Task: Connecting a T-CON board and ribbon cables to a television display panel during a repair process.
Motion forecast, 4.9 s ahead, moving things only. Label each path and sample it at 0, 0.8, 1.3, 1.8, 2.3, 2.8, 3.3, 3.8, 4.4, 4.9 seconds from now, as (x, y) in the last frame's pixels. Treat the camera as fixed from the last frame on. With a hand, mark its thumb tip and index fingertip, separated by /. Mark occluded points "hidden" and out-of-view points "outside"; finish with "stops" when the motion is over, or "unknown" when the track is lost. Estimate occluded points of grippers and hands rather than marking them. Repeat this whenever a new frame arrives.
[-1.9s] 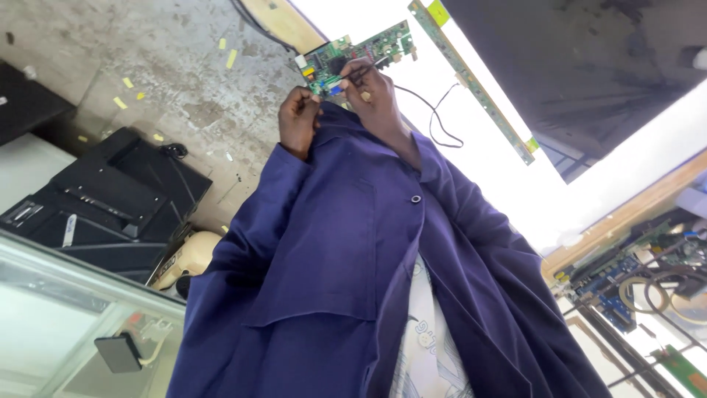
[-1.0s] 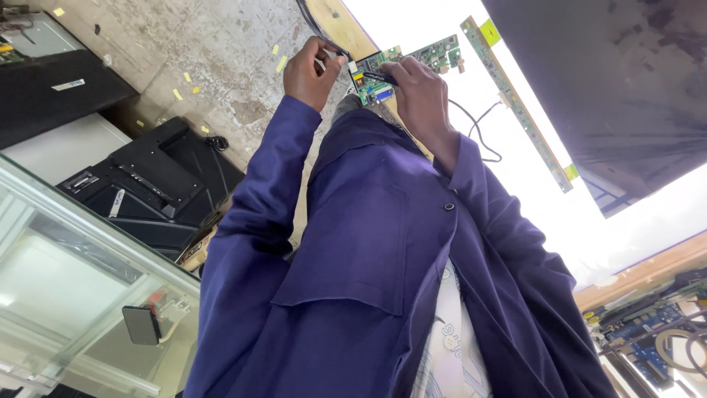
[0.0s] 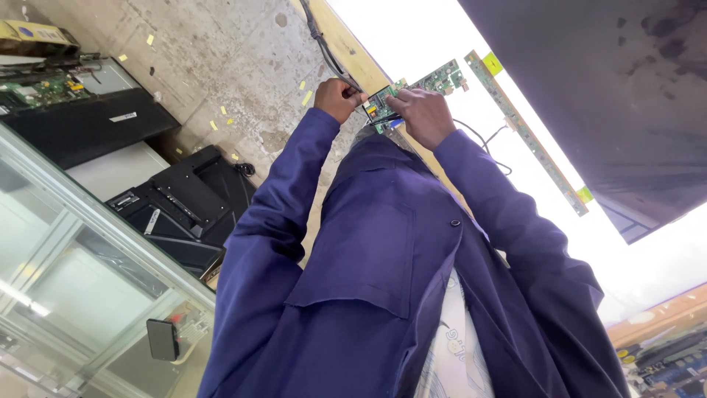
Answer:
black power cable: (329, 57) (324, 59) (313, 46) (324, 73) (324, 70) (324, 69) (323, 69) (323, 70) (322, 70) (330, 71)
left hand: (363, 97)/(354, 101) (364, 101)/(356, 101) (343, 87)/(346, 88) (356, 94)/(346, 102) (359, 94)/(347, 101) (360, 95)/(348, 101) (359, 96)/(347, 102) (360, 98)/(349, 103) (352, 99)/(348, 103) (341, 107)/(351, 99)

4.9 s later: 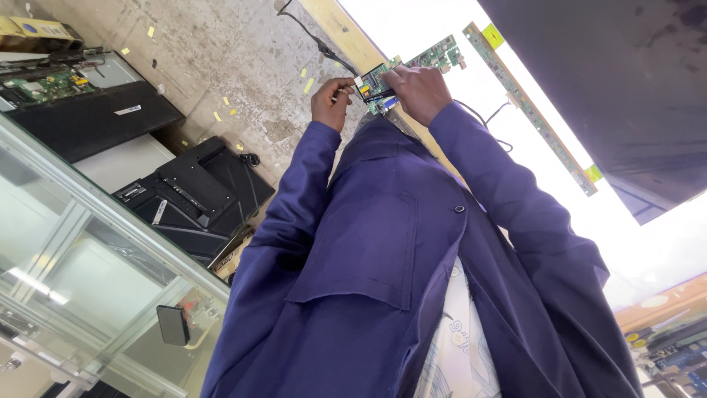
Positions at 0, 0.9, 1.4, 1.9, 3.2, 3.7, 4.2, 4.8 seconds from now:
green TV main circuit board: (404, 71) (409, 79) (415, 76) (415, 76) (415, 76) (415, 76) (415, 76) (381, 56)
black tweezers: (380, 95) (428, 69) (598, 145) (643, 226) (671, 237) (575, 156) (495, 122) (474, 97)
black power cable: (328, 53) (328, 53) (328, 53) (328, 53) (328, 53) (328, 53) (332, 45) (297, 2)
left hand: (343, 90)/(353, 81) (377, 111)/(377, 123) (370, 107)/(362, 122) (441, 29)/(436, 25) outside (350, 79)/(353, 83) (345, 61)/(353, 68) (309, 4)/(311, 11)
right hand: (400, 79)/(387, 78) (413, 81)/(404, 87) (571, 149)/(562, 139) (633, 219)/(629, 212) (649, 234)/(662, 236) (559, 150)/(557, 146) (485, 132)/(496, 124) (460, 104)/(467, 107)

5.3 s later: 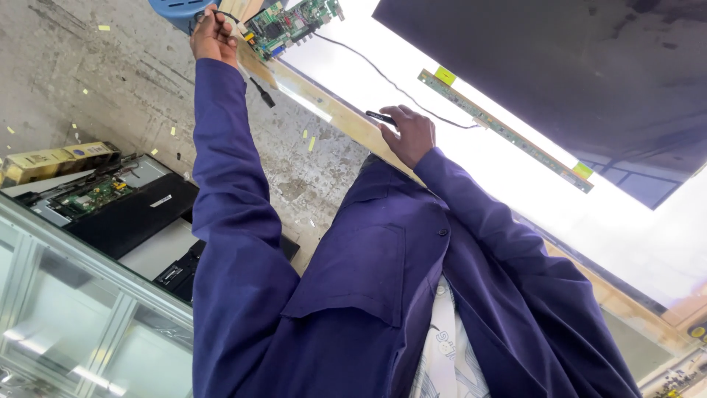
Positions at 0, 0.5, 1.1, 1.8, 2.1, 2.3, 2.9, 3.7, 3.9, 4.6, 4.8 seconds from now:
green TV main circuit board: (289, 22) (293, 33) (310, 30) stops
black tweezers: (382, 117) (480, 159) (637, 203) (619, 199) (617, 200) (615, 200) (612, 204) (617, 209) (608, 218) (592, 235) (586, 240)
TV display panel with attached T-CON strip: (574, 72) (574, 72) (543, 100) (542, 104) (540, 104) (540, 104) (536, 107) (533, 103) (531, 106) (516, 125) (509, 130)
black power cable: (226, 22) (237, 55) (246, 34) stops
left hand: (206, 13)/(212, 8) (229, 42)/(217, 34) (413, 47)/(418, 12) (413, 59)/(417, 19) (411, 63)/(415, 23) (411, 66)/(414, 25) (406, 74)/(410, 33) (402, 80)/(408, 39) (400, 87)/(404, 45) (388, 106)/(392, 66) (389, 112)/(390, 70)
right hand: (379, 124)/(381, 112) (472, 155)/(468, 148) (637, 201)/(655, 196) (615, 203)/(641, 194) (614, 204)/(639, 195) (611, 206)/(637, 196) (607, 211)/(635, 199) (614, 214)/(642, 203) (604, 226)/(632, 213) (589, 242)/(614, 230) (580, 246)/(608, 234)

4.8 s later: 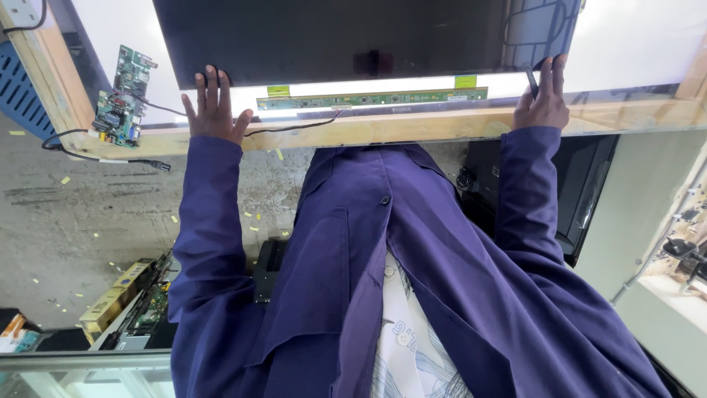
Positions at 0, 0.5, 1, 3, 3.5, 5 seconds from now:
black tweezers: (531, 82) (531, 96) (532, 101) outside outside (130, 107)
TV display panel with attached T-CON strip: (367, 39) (370, 51) (369, 57) outside stops
left hand: (252, 109)/(221, 73) (257, 124)/(226, 88) (264, 137)/(230, 96) (309, 225)/(300, 213) (260, 161)/(261, 157) (132, 164)/(139, 163)
right hand: (530, 92)/(549, 60) (529, 105)/(547, 74) (532, 109)/(549, 79) outside outside (120, 127)/(120, 114)

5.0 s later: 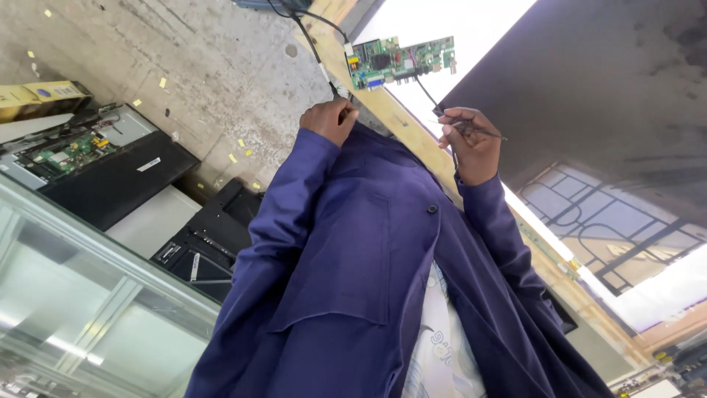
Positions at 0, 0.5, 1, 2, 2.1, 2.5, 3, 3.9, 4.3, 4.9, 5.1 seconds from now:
green TV main circuit board: (400, 61) (397, 63) (397, 65) (394, 64) (394, 65) (394, 64) (394, 66) (399, 64) (405, 59) (414, 58) (415, 59)
black tweezers: (475, 127) (423, 92) (405, 90) (395, 81) (395, 82) (394, 79) (393, 78) (398, 78) (407, 77) (418, 82) (419, 84)
left hand: (353, 113)/(352, 114) (349, 82)/(340, 101) (350, 87)/(346, 110) (352, 89)/(345, 108) (352, 89)/(344, 109) (352, 89)/(343, 110) (352, 90)/(341, 111) (354, 87)/(348, 108) (352, 87)/(351, 100) stops
right hand: (443, 125)/(448, 113) (394, 87)/(398, 79) (381, 88)/(382, 82) (374, 82)/(375, 77) (373, 81)/(375, 76) (373, 80)/(374, 76) (372, 79)/(373, 78) (380, 78)/(379, 78) (392, 79)/(391, 70) (406, 83)/(408, 73) (408, 85)/(410, 76)

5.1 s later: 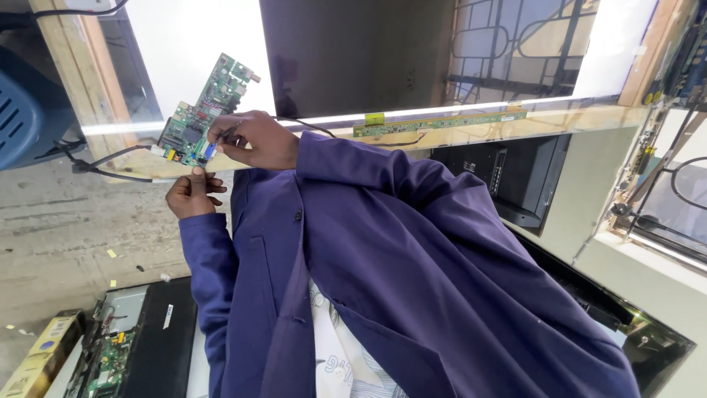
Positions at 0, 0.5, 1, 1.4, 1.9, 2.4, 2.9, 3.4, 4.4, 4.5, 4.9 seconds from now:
green TV main circuit board: (207, 112) (204, 112) (204, 112) (205, 112) (206, 112) (208, 110) (195, 117) (194, 115) (247, 107) stops
black tweezers: (225, 135) (229, 135) (233, 136) (235, 135) (243, 133) (267, 125) (304, 125) (363, 128) (334, 151) (333, 147) (320, 154)
left hand: (197, 168)/(212, 177) (196, 168)/(210, 178) (196, 168)/(211, 178) (196, 168)/(211, 177) (198, 167)/(214, 177) (199, 167)/(214, 177) (197, 171)/(213, 180) (198, 170)/(213, 178) (337, 141)/(349, 136) (332, 140)/(346, 137) (324, 144)/(337, 157)
right hand: (218, 146)/(210, 138) (224, 145)/(215, 139) (227, 146)/(220, 138) (229, 144)/(221, 137) (235, 143)/(228, 135) (260, 134)/(252, 127) (297, 138)/(290, 130) (352, 129)/(345, 131) (346, 163)/(339, 149) (352, 159)/(344, 148) (392, 131)/(378, 125)

